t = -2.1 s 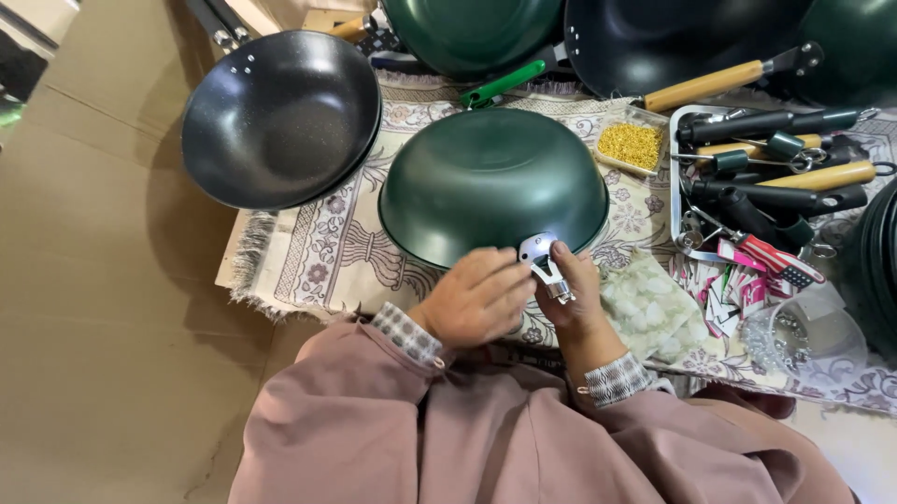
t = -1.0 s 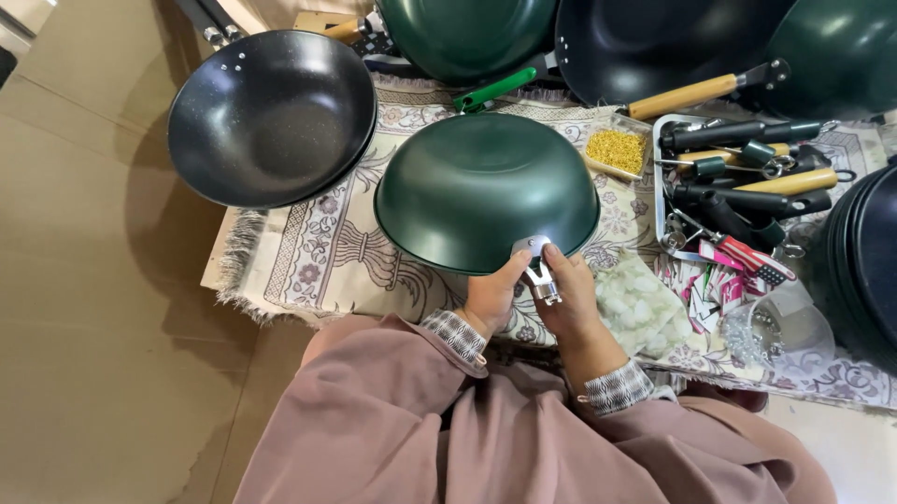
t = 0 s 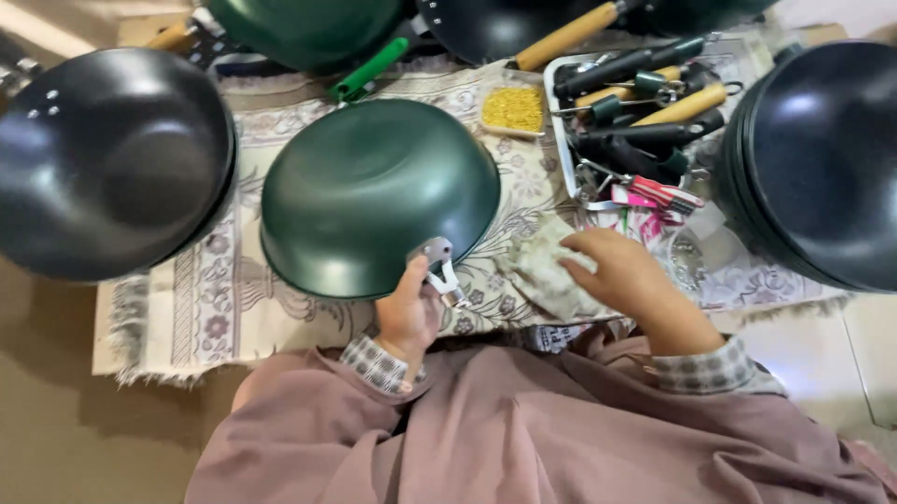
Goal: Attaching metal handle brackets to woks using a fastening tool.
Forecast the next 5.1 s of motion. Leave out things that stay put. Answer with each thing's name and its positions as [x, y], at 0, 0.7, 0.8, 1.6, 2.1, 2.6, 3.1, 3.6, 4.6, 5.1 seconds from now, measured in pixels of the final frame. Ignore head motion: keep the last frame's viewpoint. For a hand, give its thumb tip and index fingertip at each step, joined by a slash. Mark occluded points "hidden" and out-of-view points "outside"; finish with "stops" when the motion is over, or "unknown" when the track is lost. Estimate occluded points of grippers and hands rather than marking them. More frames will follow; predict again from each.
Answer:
left hand: [432, 258]/[417, 241] [436, 262]/[417, 243] [438, 262]/[422, 243] [434, 262]/[419, 241] [428, 259]/[413, 239] [431, 257]/[414, 235] [431, 255]/[415, 235] [429, 260]/[409, 237] [421, 253]/[439, 239] [441, 254]/[443, 242]
right hand: [566, 261]/[563, 244] [702, 261]/[686, 248] [696, 260]/[684, 243] [692, 257]/[678, 244] [683, 264]/[680, 261] [692, 255]/[688, 251] [682, 265]/[683, 261] [679, 264]/[682, 258] [701, 252]/[721, 256] [563, 254]/[561, 244]

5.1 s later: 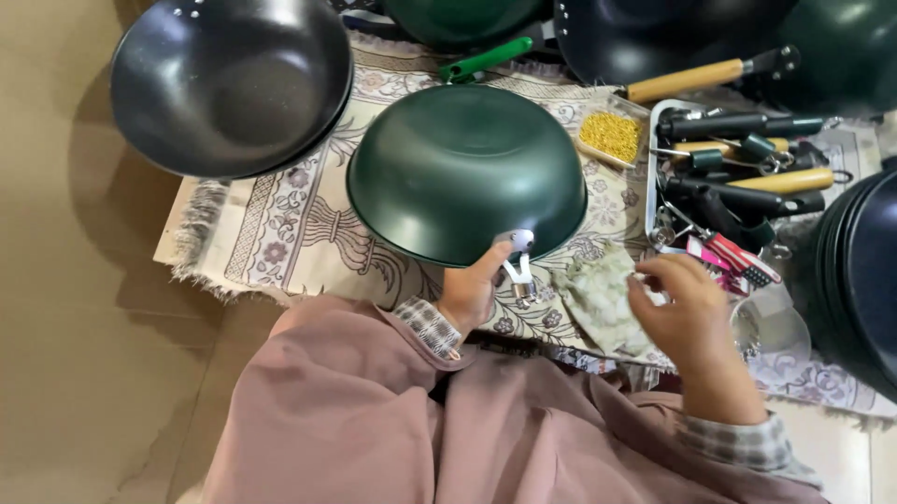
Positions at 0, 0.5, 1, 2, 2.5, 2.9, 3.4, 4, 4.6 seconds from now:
left hand: [513, 243]/[516, 233] [532, 252]/[516, 232] [524, 252]/[507, 225] [516, 248]/[507, 228] stops
right hand: [633, 276]/[634, 266] [530, 245]/[529, 242] [522, 246]/[519, 242] [515, 248]/[516, 244] [516, 250]/[511, 249] [524, 248]/[523, 242] stops

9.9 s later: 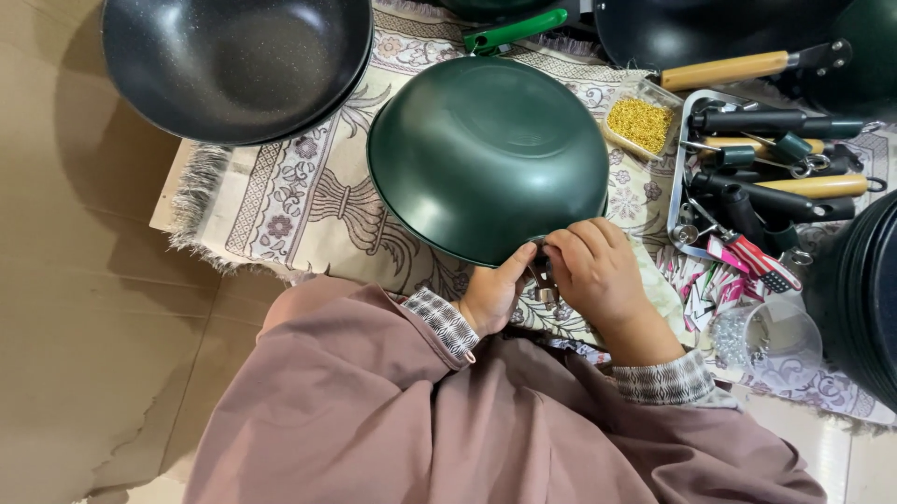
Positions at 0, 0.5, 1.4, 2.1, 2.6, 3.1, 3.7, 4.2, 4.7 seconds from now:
green wok without a handle: [488, 160] [490, 162] [493, 160] [495, 153] [513, 152] [545, 156] [575, 155] [599, 161] [609, 159]
silver metal handle bracket: [542, 269] [545, 272] [544, 266] [541, 251] [564, 235] [589, 231] [609, 224] [627, 227] [632, 224]
left hand: [533, 244]/[532, 224] [538, 235]/[541, 239] [547, 228]/[547, 241] [529, 236]/[526, 219] [556, 335]/[559, 322] [554, 240]/[578, 230] [552, 230]/[588, 219] [573, 229]/[608, 223] [584, 229]/[616, 220]
right hand: [548, 243]/[550, 239] [556, 245]/[551, 246] [551, 243]/[553, 243] [565, 226]/[569, 220] [595, 216]/[597, 197] [616, 215]/[619, 190] [818, 306]/[833, 285] [772, 347]/[748, 337] [744, 339]/[738, 313]

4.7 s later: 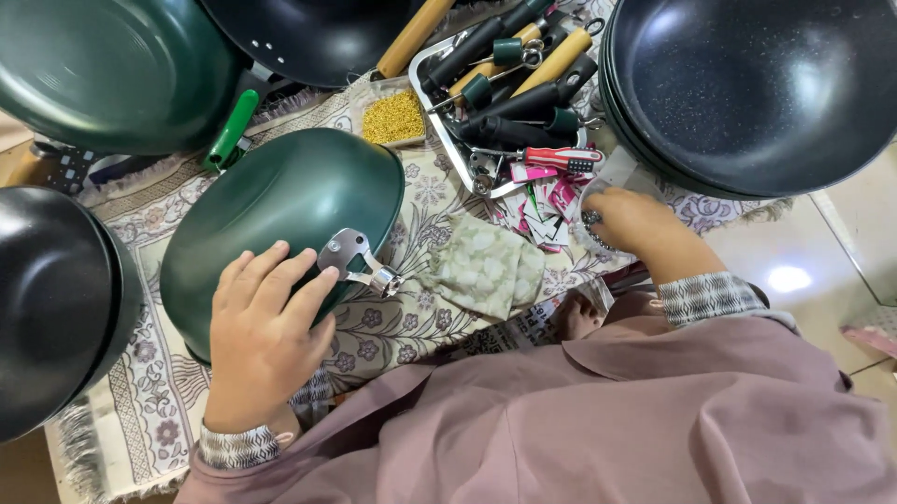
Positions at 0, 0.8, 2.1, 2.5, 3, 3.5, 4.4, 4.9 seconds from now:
green wok without a handle: [282, 235] [274, 236] [266, 260] [264, 262] [271, 257] [252, 263] [195, 283] [214, 264]
silver metal handle bracket: [357, 260] [352, 257] [367, 279] [365, 284] [369, 284] [338, 283] [256, 313] [268, 303]
left hand: [322, 295]/[332, 273] [329, 302]/[330, 274] [317, 326]/[307, 319] [313, 327]/[307, 322] [320, 325]/[312, 322] [293, 315]/[290, 308] [236, 341]/[221, 330] [255, 334]/[227, 324]
right hand: [598, 230]/[584, 209] [607, 212]/[606, 216] [357, 299]/[351, 285] [341, 312]/[332, 301] [371, 292]/[356, 294] [369, 294]/[370, 307] [343, 343]/[328, 332] [608, 187]/[605, 167]

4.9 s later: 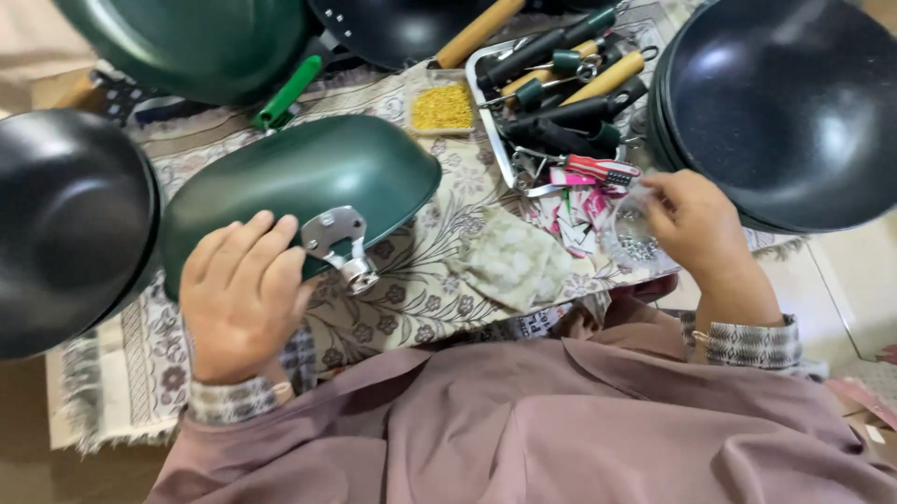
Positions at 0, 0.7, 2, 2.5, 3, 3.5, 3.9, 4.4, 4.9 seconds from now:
green wok without a handle: [299, 199] [320, 179] [320, 181] [316, 180] [284, 197] [247, 238] [225, 253] [200, 248] [199, 247]
silver metal handle bracket: [339, 245] [333, 226] [337, 229] [339, 228] [340, 236] [351, 259] [345, 278] [330, 268] [330, 262]
left hand: [325, 272]/[297, 259] [325, 255]/[287, 241] [334, 255]/[295, 242] [326, 256]/[295, 240] [304, 254]/[298, 251] [319, 256]/[311, 269] [319, 262]/[312, 291] [310, 269]/[311, 272] [306, 265]/[316, 270]
right hand: [646, 200]/[644, 182] [631, 235]/[623, 211] [628, 239]/[618, 236] [628, 238]/[622, 239] [624, 238]/[625, 237] [639, 222]/[646, 212] [437, 233]/[436, 228] [377, 232]/[369, 216] [376, 236]/[374, 219]

